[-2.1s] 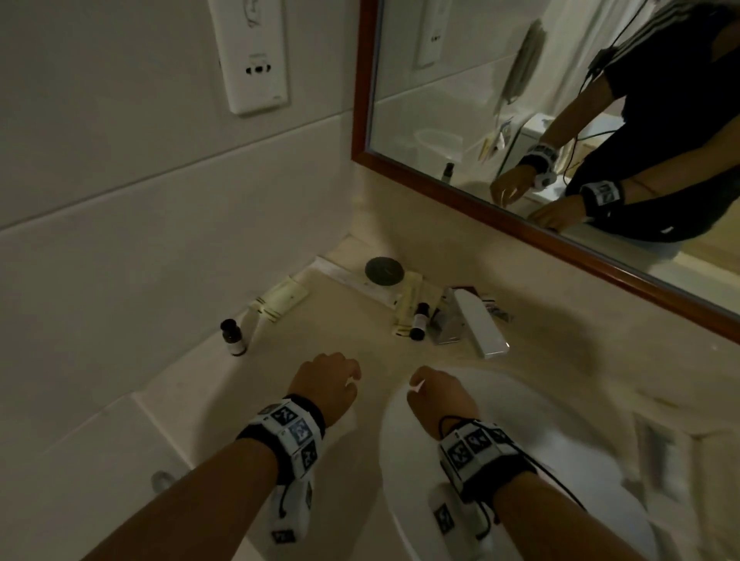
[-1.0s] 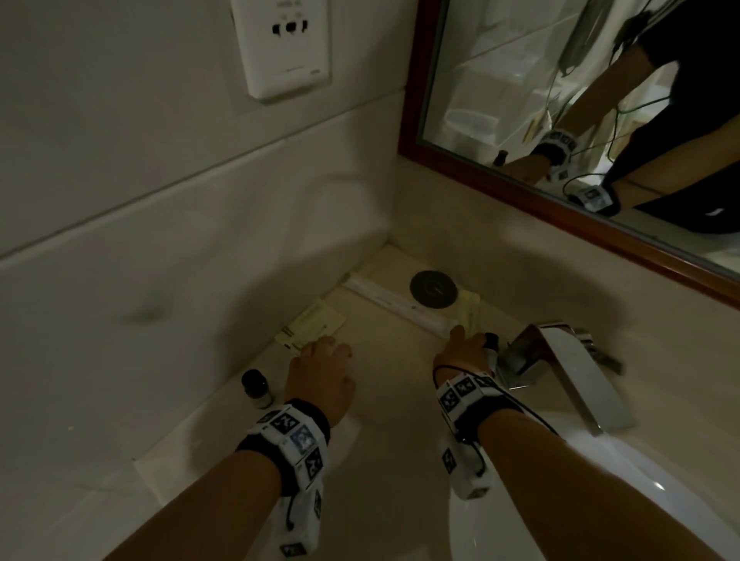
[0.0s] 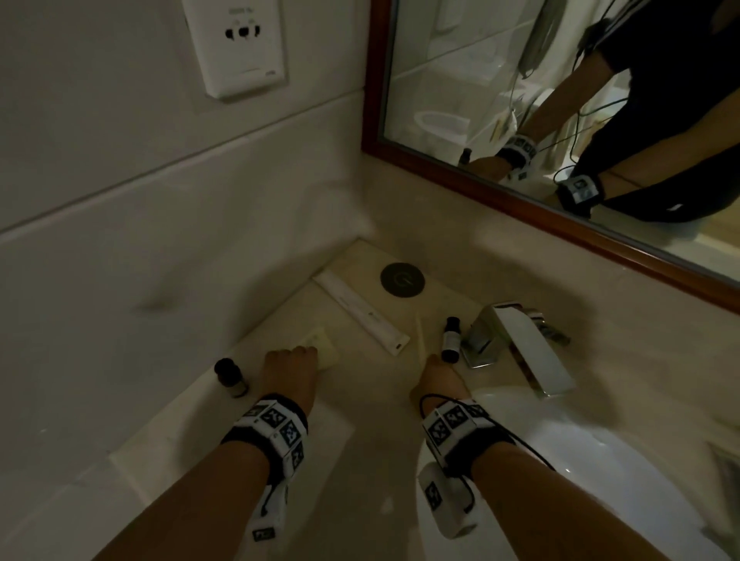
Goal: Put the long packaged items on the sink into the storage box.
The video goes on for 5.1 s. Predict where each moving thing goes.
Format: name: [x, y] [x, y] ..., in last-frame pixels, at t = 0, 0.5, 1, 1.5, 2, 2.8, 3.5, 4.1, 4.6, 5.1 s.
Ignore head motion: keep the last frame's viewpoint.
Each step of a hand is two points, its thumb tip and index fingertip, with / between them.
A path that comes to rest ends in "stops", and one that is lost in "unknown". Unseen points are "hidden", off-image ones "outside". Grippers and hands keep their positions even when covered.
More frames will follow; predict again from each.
small flat yellow packet: [310, 352] [388, 399] [543, 495] outside outside outside outside outside outside outside
long yellow packet: [421, 344] [470, 381] [620, 487] outside outside outside hidden hidden hidden hidden
left hand: [304, 365]/[307, 359] [370, 432]/[371, 415] [531, 479]/[526, 469] outside outside outside outside outside outside outside/[671, 541]
right hand: [428, 381]/[435, 363] [498, 433]/[493, 401] outside/[665, 532] outside outside outside outside outside outside outside

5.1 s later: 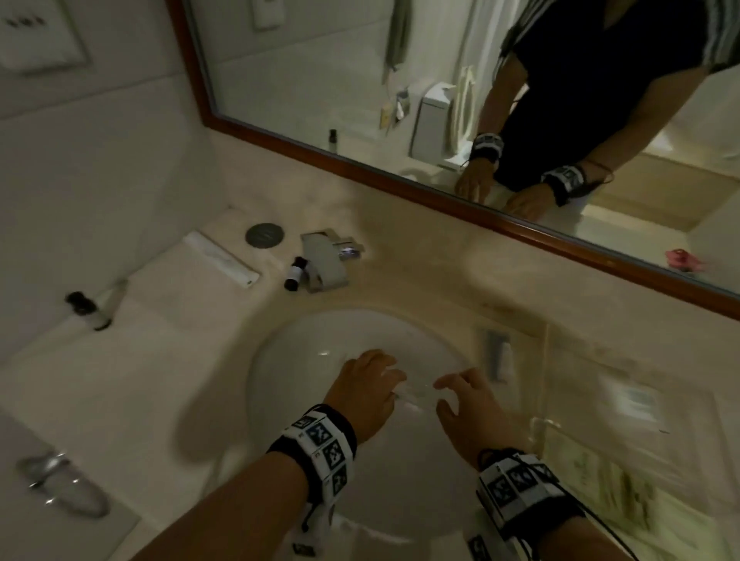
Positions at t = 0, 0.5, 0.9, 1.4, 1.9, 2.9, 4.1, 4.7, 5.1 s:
long white packet: [221, 258] [221, 258] [221, 258] [226, 263] [231, 283] [310, 366] [508, 460] [585, 554] outside
long translucent white packet: [410, 396] [410, 396] [410, 396] [410, 396] [410, 396] [387, 376] [595, 461] [679, 530] [693, 536]
left hand: [393, 390]/[406, 368] [268, 342]/[280, 321] [213, 317]/[225, 295] [213, 282]/[233, 253] [240, 286]/[249, 278] [341, 357]/[348, 347] [558, 478]/[557, 466] outside outside
right hand: [437, 400]/[433, 384] [310, 355]/[308, 343] [251, 314]/[255, 294] [310, 329]/[310, 321] [362, 375]/[367, 366] [398, 398]/[395, 378] [634, 510]/[632, 491] outside/[711, 559] outside

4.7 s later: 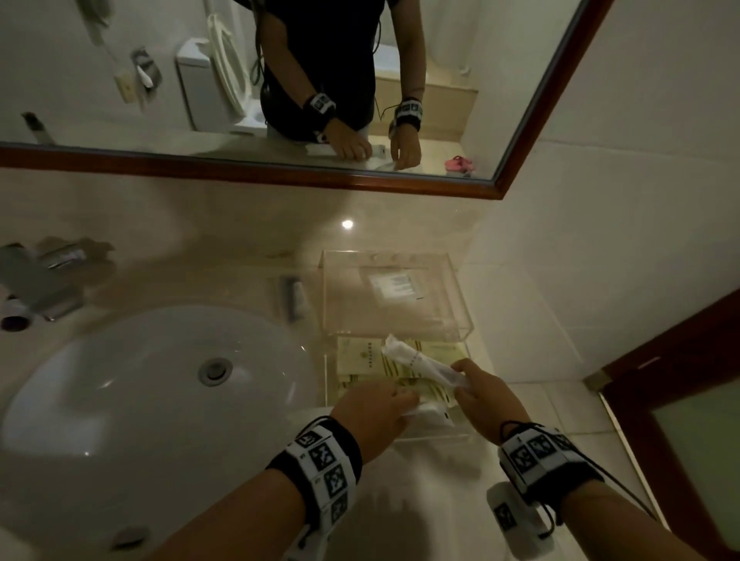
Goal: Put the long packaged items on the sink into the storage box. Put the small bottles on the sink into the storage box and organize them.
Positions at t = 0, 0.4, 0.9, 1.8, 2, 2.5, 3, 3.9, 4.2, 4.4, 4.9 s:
long white packet: [376, 419] [400, 423] [396, 420] [399, 425] [399, 425] [399, 425] hidden hidden hidden hidden hidden
long translucent white packet: [423, 363] [438, 361] [413, 372] [407, 414] [406, 416] [408, 404] stops
clear packet with dark razor and small tube: [295, 298] [295, 298] [295, 298] [295, 298] [295, 298] [295, 298] [295, 298] [280, 296] [276, 308] [264, 312] [271, 332]
left hand: [407, 411]/[411, 402] [437, 419]/[433, 404] [374, 437]/[389, 436] [384, 465]/[383, 453] [380, 471]/[378, 453] [368, 434]/[369, 415] [259, 331]/[268, 305] [250, 314]/[272, 279] [244, 314]/[272, 285] [237, 316]/[257, 292] [246, 329]/[249, 334]
right hand: [458, 388]/[448, 370] [466, 386]/[457, 368] [442, 388]/[431, 372] [434, 433]/[424, 418] [447, 443]/[424, 404] [424, 415]/[416, 411] [301, 354]/[299, 337] [283, 332]/[293, 290] [288, 333]/[283, 294] [284, 338]/[276, 297] [315, 351]/[305, 340]

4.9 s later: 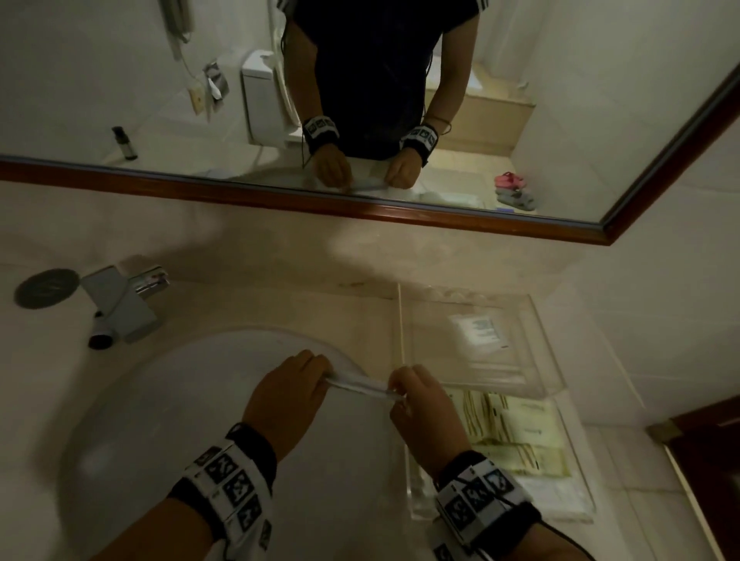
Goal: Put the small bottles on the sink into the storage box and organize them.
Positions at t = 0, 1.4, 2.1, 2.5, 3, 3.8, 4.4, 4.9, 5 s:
clear packet with dark razor and small tube: [361, 385] [479, 461] [484, 443] [484, 443] [484, 443] [484, 443] [484, 443] [484, 443] hidden
small white cotton swab packet: [480, 333] [480, 333] [480, 333] [480, 333] [483, 345] [545, 426] [543, 472] [536, 466] [536, 466]
left hand: [332, 377]/[331, 380] [444, 464]/[429, 476] [467, 368]/[470, 335] [470, 351]/[472, 315] [463, 350]/[471, 328] [517, 450]/[527, 439] [512, 496]/[523, 500] [506, 466]/[519, 449] [485, 449]/[501, 430]
right hand: [402, 407]/[392, 394] [497, 450]/[492, 448] [506, 370]/[504, 341] [486, 344]/[498, 310] [489, 352]/[480, 335] [558, 450]/[550, 429] [557, 504]/[544, 477] [556, 488]/[552, 474] [545, 458]/[536, 445]

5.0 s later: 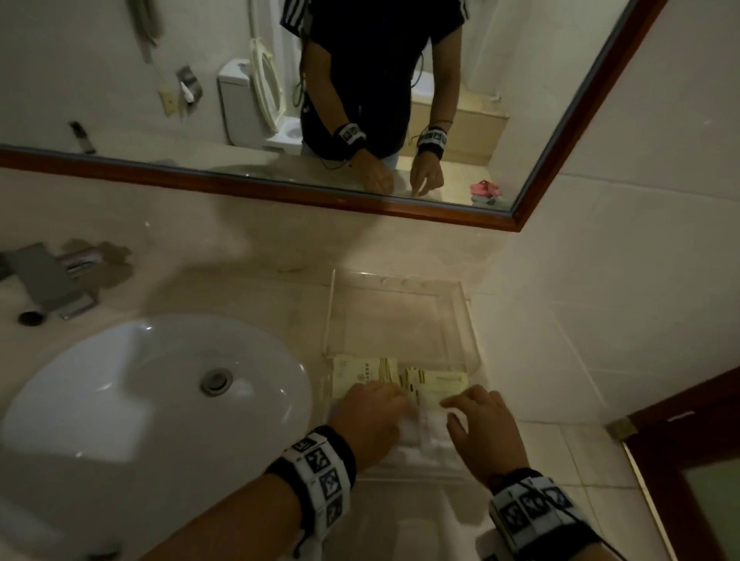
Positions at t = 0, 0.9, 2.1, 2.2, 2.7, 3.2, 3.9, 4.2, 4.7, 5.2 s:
small dark bottle with white label: hidden outside outside outside outside outside [5, 372] [227, 382] [356, 404] [369, 409]
small dark bottle with white label: [31, 316] [31, 316] [8, 304] [11, 302] outside outside [228, 371] [359, 385] [438, 407] [435, 416]
left hand: [390, 416]/[409, 400] [35, 429]/[57, 397] outside outside outside outside [175, 368]/[172, 313] [299, 386]/[308, 364] [366, 400]/[375, 383] [367, 402]/[378, 387]
right hand: [448, 426]/[441, 414] [146, 399]/[143, 393] outside/[27, 283] [3, 317]/[34, 284] [3, 320]/[8, 309] [15, 354]/[7, 326] [261, 387]/[252, 355] [381, 407]/[369, 372] [449, 423]/[439, 394] [440, 419]/[426, 398]

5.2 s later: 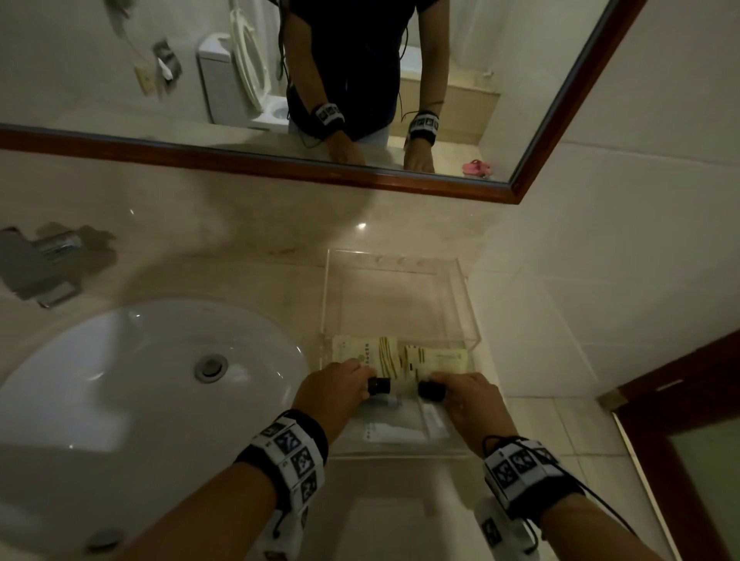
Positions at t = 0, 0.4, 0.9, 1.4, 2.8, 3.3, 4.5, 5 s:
small dark bottle with white label: [372, 385] [377, 383] [382, 373] stops
left hand: [366, 381]/[377, 366] [366, 379]/[372, 361] [378, 383]/[377, 350] [395, 412]/[373, 351] [331, 360]/[328, 333] [333, 346]/[331, 330] [387, 405]/[379, 370] [372, 439]/[369, 370]
right hand: [441, 395]/[426, 375] [443, 404]/[429, 382] [439, 391]/[439, 367] [411, 397]/[425, 351] [478, 387]/[472, 386] [475, 375]/[481, 358] [429, 399]/[427, 370] [422, 424]/[417, 393]

